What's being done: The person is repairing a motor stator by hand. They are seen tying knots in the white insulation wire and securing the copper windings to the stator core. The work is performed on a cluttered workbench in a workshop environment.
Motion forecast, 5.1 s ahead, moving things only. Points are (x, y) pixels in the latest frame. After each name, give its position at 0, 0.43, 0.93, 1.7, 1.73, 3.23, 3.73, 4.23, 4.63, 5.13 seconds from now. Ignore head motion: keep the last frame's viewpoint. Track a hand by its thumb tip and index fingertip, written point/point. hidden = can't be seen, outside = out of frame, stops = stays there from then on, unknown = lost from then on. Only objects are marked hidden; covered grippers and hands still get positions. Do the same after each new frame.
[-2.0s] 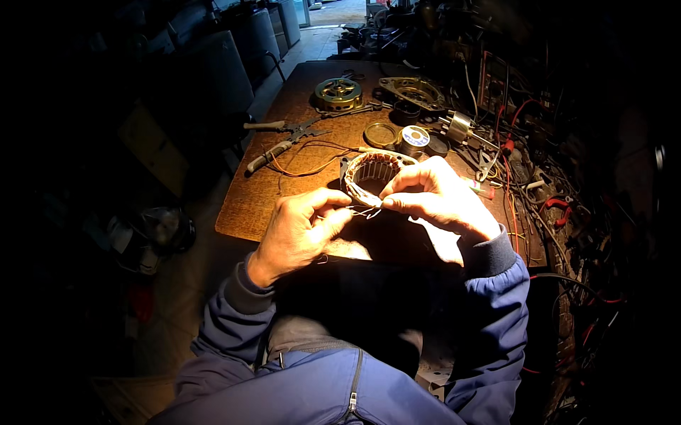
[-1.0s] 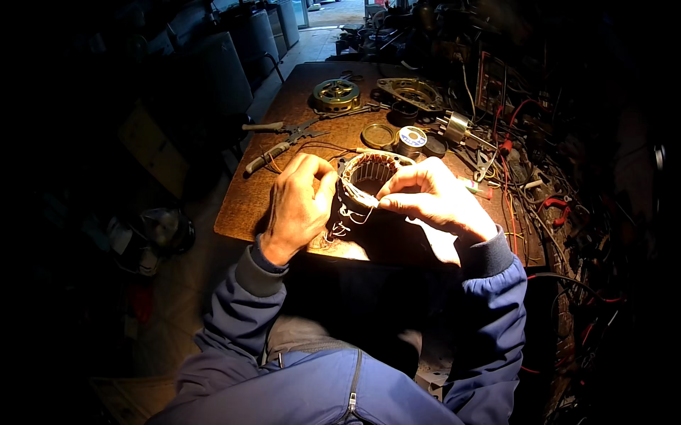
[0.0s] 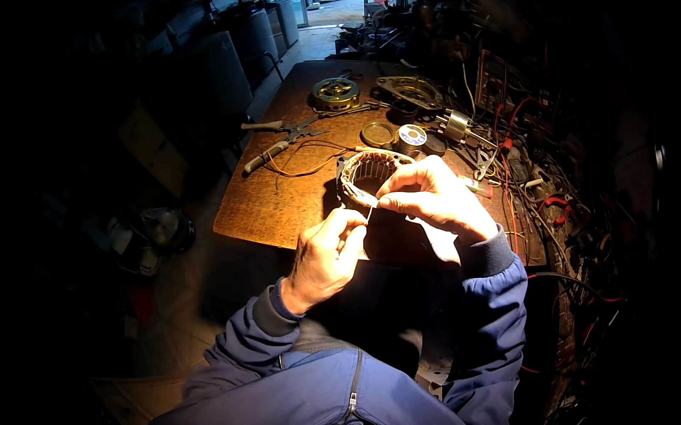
motor stator with copper windings: (371, 182) (372, 182) (371, 182) (374, 177) (374, 177) (387, 182) stops
white binding string: (369, 215) (371, 210) (373, 210) (359, 188) (359, 189) (383, 205) (382, 223) (355, 243) (404, 269) (432, 289)
left hand: (363, 230)/(361, 222) (357, 226)/(365, 208) (351, 238)/(370, 210) (345, 187)/(352, 177) (345, 185)/(351, 175) (350, 210)/(355, 207) (344, 215)/(361, 205) (384, 208)/(392, 203) (382, 199)/(388, 201) (379, 193)/(385, 195)
right hand: (384, 203)/(382, 200) (385, 202)/(381, 200) (385, 204)/(382, 202) (382, 202)/(382, 198) (382, 203)/(383, 199) (408, 214)/(410, 204) (364, 251)/(365, 233) (336, 300)/(331, 280) (426, 349)/(429, 332) (496, 406)/(494, 403)

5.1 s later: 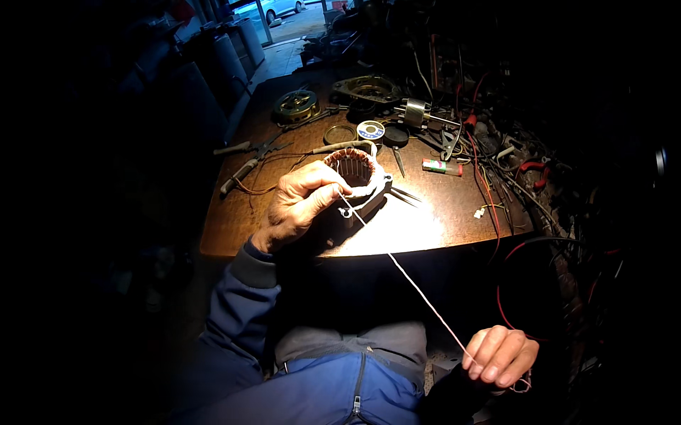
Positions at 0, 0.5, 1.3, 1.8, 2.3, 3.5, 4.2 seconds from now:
white binding string: (404, 273) (415, 271) (379, 213) (438, 270) (416, 271) (449, 272) (426, 255)
left hand: (341, 190)/(348, 191) (341, 179)/(350, 184) (347, 171)/(356, 178) (342, 172)/(353, 177) (337, 170)/(347, 176) (338, 175)/(342, 186) (332, 179)/(336, 191)
right hand: (501, 383)/(499, 380) (538, 347)/(528, 343) (394, 247)/(391, 241) (537, 331)/(531, 332) (457, 295)/(452, 286) (535, 305)/(531, 304) (506, 284)/(505, 280)

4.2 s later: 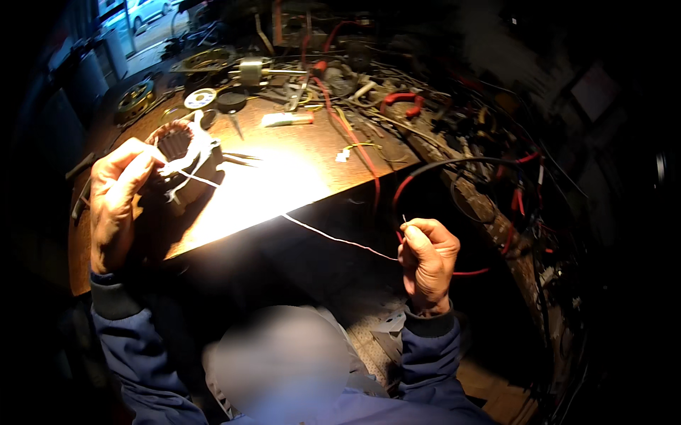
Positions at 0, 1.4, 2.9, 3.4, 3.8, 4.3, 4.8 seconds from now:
white binding string: (289, 218) (169, 265) (181, 151) (185, 145) (190, 146) (205, 134) (206, 135)
left hand: (154, 155)/(164, 170) (162, 142)/(178, 152) (161, 141)/(180, 153) (166, 144)/(181, 150) stops
right hand: (409, 228)/(407, 224) (205, 380)/(200, 372) (205, 182)/(210, 181) (206, 192)/(216, 177) (206, 169)/(211, 169) (204, 174)/(203, 170) (206, 176)/(209, 170)

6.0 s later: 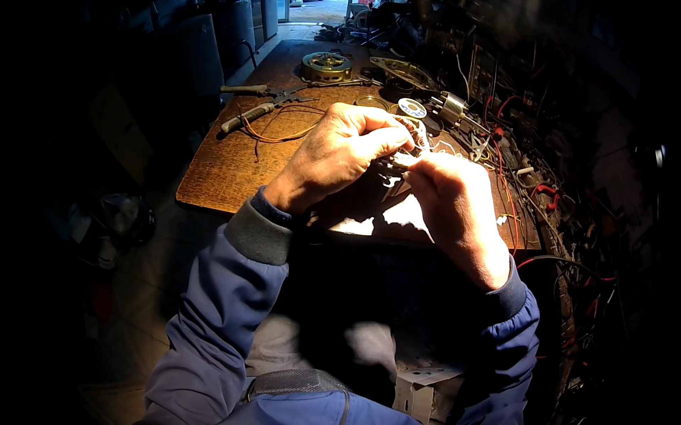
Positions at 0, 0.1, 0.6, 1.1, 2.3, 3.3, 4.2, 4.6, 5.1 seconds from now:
white binding string: (437, 147) (438, 148) (441, 154) (440, 153) (414, 149) (410, 153) (416, 155) (414, 155) (416, 148)
left hand: (406, 135)/(414, 146) (406, 134)/(414, 144) (407, 136)/(415, 147) (409, 137)/(417, 148) (404, 146)/(412, 144) (401, 150)/(407, 155) (402, 141)/(409, 148) stops
right hand: (412, 176)/(416, 176) (413, 175)/(417, 177) (415, 178)/(420, 181) (414, 183)/(413, 175) (415, 157)/(423, 155) (422, 156)/(418, 153) (411, 187)/(415, 180) (410, 192)/(407, 184) (409, 203)/(409, 175)

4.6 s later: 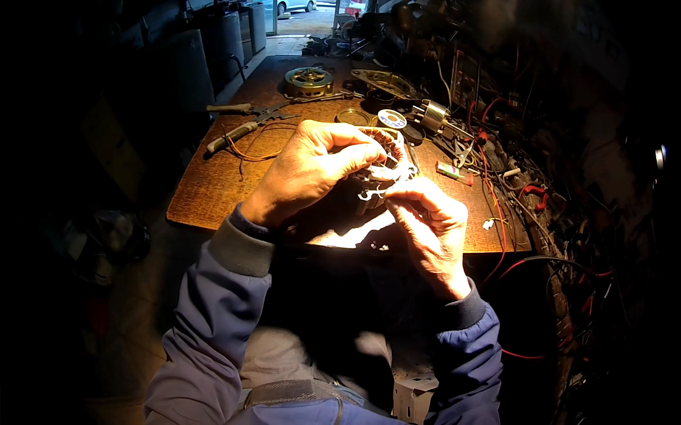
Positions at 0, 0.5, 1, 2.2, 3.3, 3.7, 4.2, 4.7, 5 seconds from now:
right hand: (390, 204)/(387, 195) (390, 214)/(387, 187) (389, 198)/(390, 178) (386, 191)/(387, 186) (388, 198)/(388, 184) (392, 190)/(393, 184) (377, 206)/(383, 188) (384, 206)/(382, 191) (388, 192)/(395, 187)

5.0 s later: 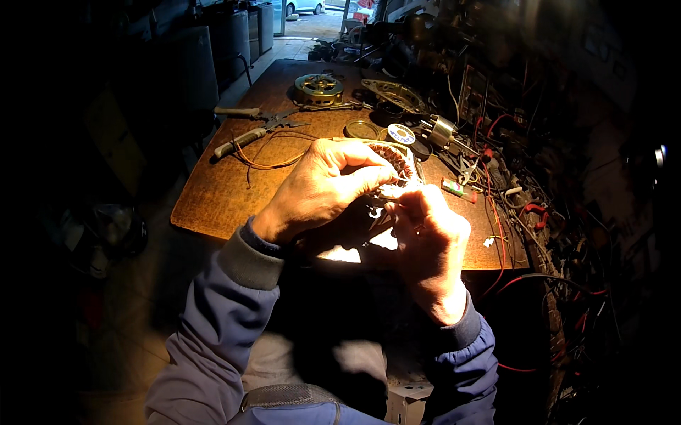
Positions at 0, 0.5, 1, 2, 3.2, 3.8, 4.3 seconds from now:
motor stator with copper windings: (390, 177) (383, 172) (375, 177) (373, 199) (395, 170) (389, 177) (401, 178)
white binding string: (400, 183) (386, 205) (382, 228) (387, 230) (398, 190) (488, 88) (445, 68)
left hand: (389, 173)/(394, 178) (378, 192)/(384, 187) (369, 228)/(379, 212) (380, 237)/(385, 223) (382, 184)/(391, 177) (376, 185)/(386, 175) (394, 190)/(406, 180)
right hand: (395, 208)/(402, 203) (400, 239)/(417, 226) (428, 183)/(430, 173) (413, 206)/(403, 204) (486, 64)/(477, 72) (559, 43)/(545, 37) (532, 25)/(532, 25)

